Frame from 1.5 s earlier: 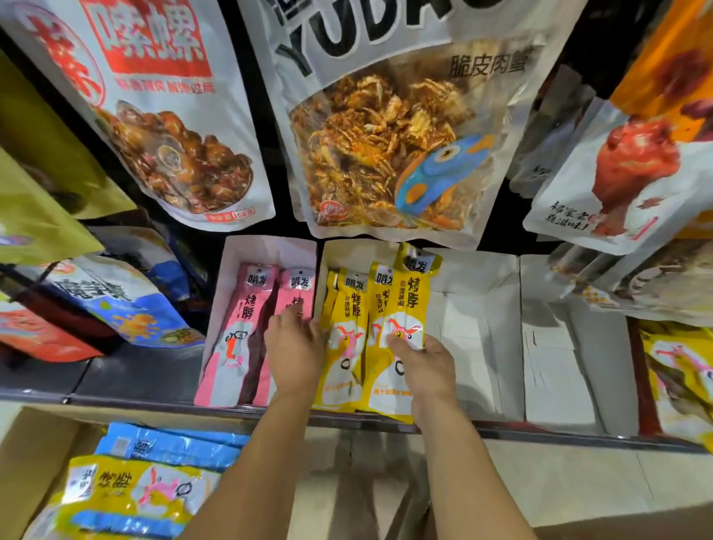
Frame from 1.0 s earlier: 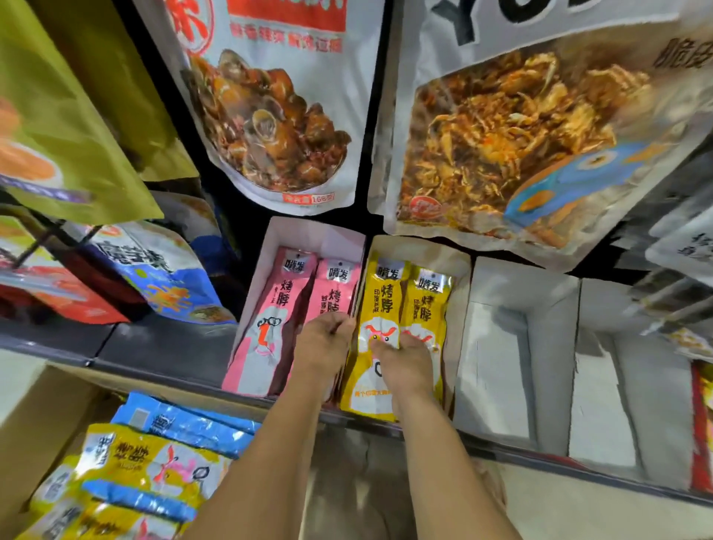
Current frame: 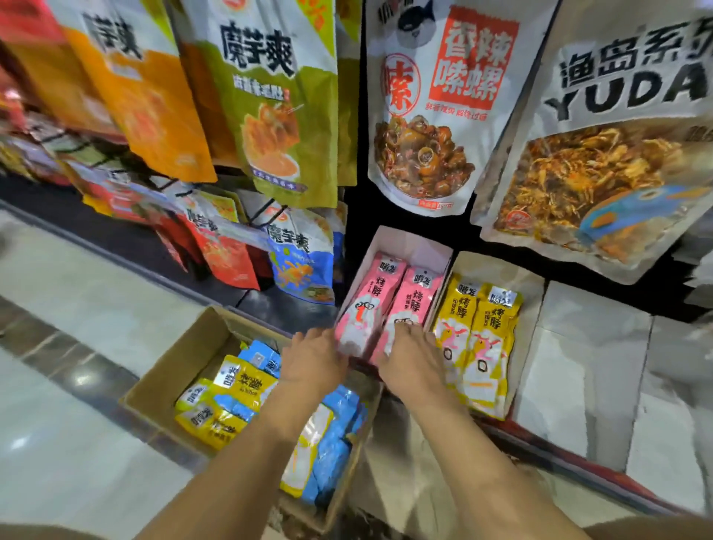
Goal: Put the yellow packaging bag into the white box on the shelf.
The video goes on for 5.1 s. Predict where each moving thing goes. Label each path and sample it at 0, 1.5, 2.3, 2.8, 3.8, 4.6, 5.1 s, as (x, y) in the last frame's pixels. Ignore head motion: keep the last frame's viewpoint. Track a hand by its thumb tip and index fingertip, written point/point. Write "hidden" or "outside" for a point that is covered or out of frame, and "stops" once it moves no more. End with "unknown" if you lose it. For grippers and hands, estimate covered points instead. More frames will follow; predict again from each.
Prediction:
yellow snack packet: (221, 429) (243, 445) (272, 417) (313, 391) (480, 349) (493, 351) (493, 351)
yellow snack packet: (267, 395) (260, 403) (297, 376) (376, 351) (562, 387) (552, 364) (466, 336)
left hand: (343, 350)/(332, 343) (241, 431)/(186, 388) (233, 379)/(234, 375) (290, 324)/(297, 329) (491, 330)/(487, 318) (481, 316)/(465, 298) (422, 326)/(424, 336)
right hand: (382, 349)/(398, 327) (271, 411)/(278, 390) (293, 389)/(293, 380) (366, 360)/(369, 347) (549, 380)/(553, 376) (540, 359)/(544, 353) (463, 330)/(465, 331)

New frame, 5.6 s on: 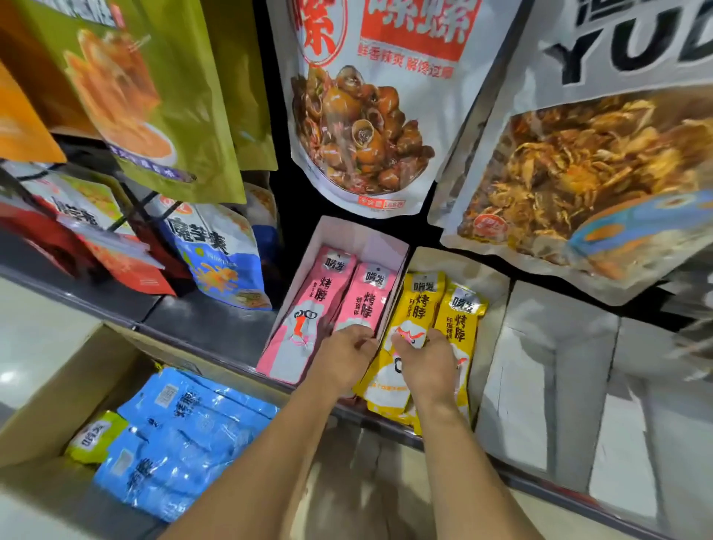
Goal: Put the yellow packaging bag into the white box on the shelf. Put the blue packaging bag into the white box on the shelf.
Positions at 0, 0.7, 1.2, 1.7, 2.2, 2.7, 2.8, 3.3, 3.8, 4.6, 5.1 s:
blue snack packet: hidden hidden hidden hidden hidden hidden hidden (149, 445) (190, 484) (483, 476) (553, 418)
blue snack packet: hidden hidden hidden hidden (218, 422) (215, 420) (217, 413) (253, 397) (329, 415) (587, 513) (657, 502)
left hand: (373, 341)/(372, 335) (231, 406)/(217, 397) (157, 461)/(129, 460) (189, 458)/(137, 447) (160, 483)/(102, 472) (215, 427)/(167, 440) (231, 420)/(162, 437) (185, 445)/(176, 448) (221, 462)/(215, 452) (485, 475)/(465, 445) (550, 426)/(538, 413)
right hand: (397, 332)/(417, 339) (266, 383)/(287, 346) (197, 435)/(213, 395) (199, 452)/(219, 402) (234, 428)/(233, 398) (236, 429)/(228, 415) (237, 423)/(229, 411) (267, 406)/(252, 393) (325, 401)/(321, 385) (567, 489)/(557, 466) (648, 496)/(638, 479)

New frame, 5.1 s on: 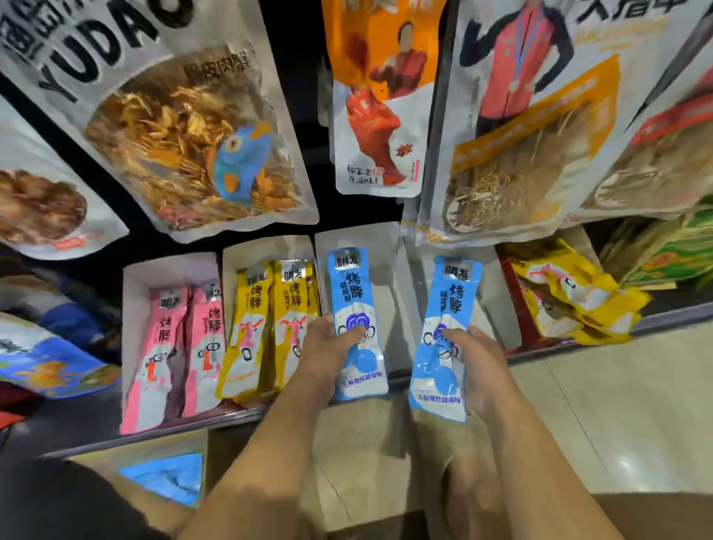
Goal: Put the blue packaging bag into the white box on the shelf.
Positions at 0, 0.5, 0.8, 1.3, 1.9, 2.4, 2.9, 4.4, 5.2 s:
blue snack packet: (355, 323) (389, 314) (393, 319) (376, 310) stops
blue snack packet: (446, 337) (450, 322) (453, 324) (410, 310) (350, 320) (344, 322) (347, 316) stops
left hand: (366, 329)/(357, 325) (395, 320)/(389, 310) (395, 331)/(383, 319) (334, 306)/(321, 290) (327, 308)/(318, 295) (325, 316)/(321, 301) (139, 311)/(129, 284) outside outside
right hand: (442, 337)/(436, 329) (446, 317)/(443, 311) (448, 318)/(447, 314) (407, 303)/(407, 295) (349, 324)/(356, 315) (349, 328)/(362, 317) (195, 329)/(224, 290) (98, 536)/(112, 475) (111, 512)/(118, 488)

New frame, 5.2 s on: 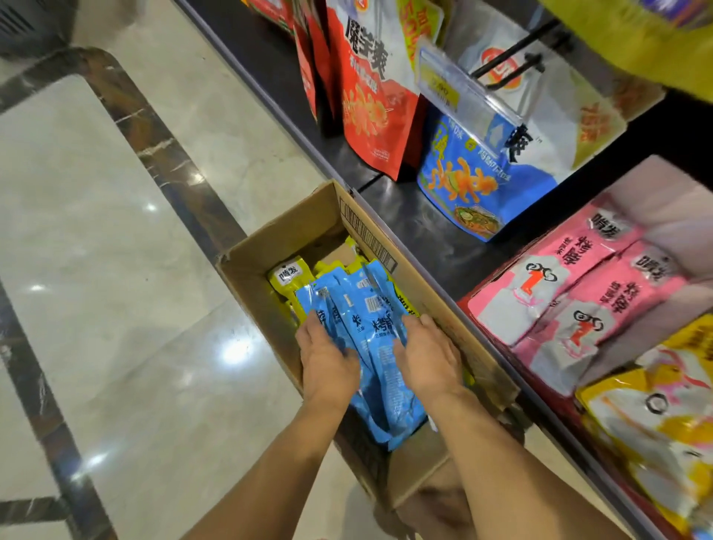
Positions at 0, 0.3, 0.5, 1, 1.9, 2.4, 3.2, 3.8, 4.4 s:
blue snack packet: (325, 345) (332, 352) (336, 349) (550, 527) hidden outside outside outside outside
blue snack packet: (403, 340) (403, 326) (424, 318) outside hidden outside outside outside outside
left hand: (347, 351)/(316, 311) (335, 326)/(319, 283) (339, 311)/(336, 295) (634, 359)/(630, 312) unknown
right hand: (395, 335)/(404, 317) (389, 325)/(394, 314) (411, 314)/(414, 300) outside unknown

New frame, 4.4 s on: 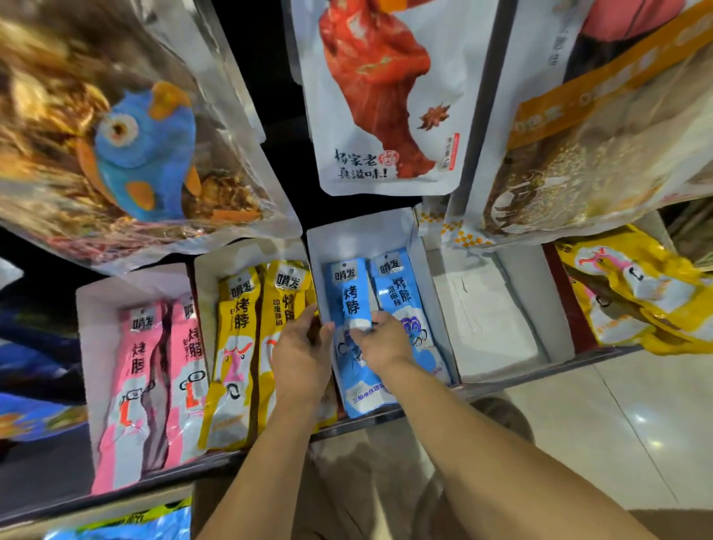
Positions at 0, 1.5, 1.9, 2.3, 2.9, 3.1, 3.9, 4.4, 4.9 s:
left hand: (332, 321)/(316, 301) outside outside outside outside outside outside outside outside
right hand: (354, 331)/(358, 329) outside outside outside outside outside outside outside outside

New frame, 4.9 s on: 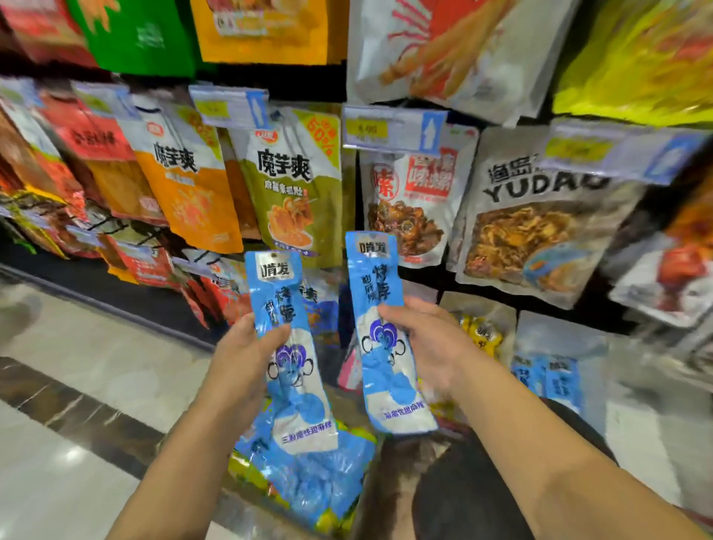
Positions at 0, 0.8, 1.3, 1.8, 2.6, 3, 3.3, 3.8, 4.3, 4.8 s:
blue snack packet: (290, 352) (576, 364) (578, 427) (571, 403) stops
blue snack packet: (385, 332) (709, 395) (705, 490) (691, 494) (667, 477) (568, 407) (531, 397) stops
left hand: (288, 330)/(293, 316) (579, 334)/(581, 319) (583, 407)/(581, 398) (571, 395)/(566, 394) (564, 380)/(549, 369) (516, 366)/(509, 352) (515, 369)/(512, 358) (515, 371)/(507, 360) (502, 349)/(482, 328) (400, 286)/(377, 257)
right hand: (378, 315)/(366, 307) (700, 370)/(671, 347) (698, 468)/(676, 450) (689, 474)/(676, 462) (664, 457)/(655, 448) (567, 394)/(565, 387) (527, 385)/(527, 381) (526, 390)/(535, 385) (550, 361)/(560, 344) (430, 296)/(446, 262)

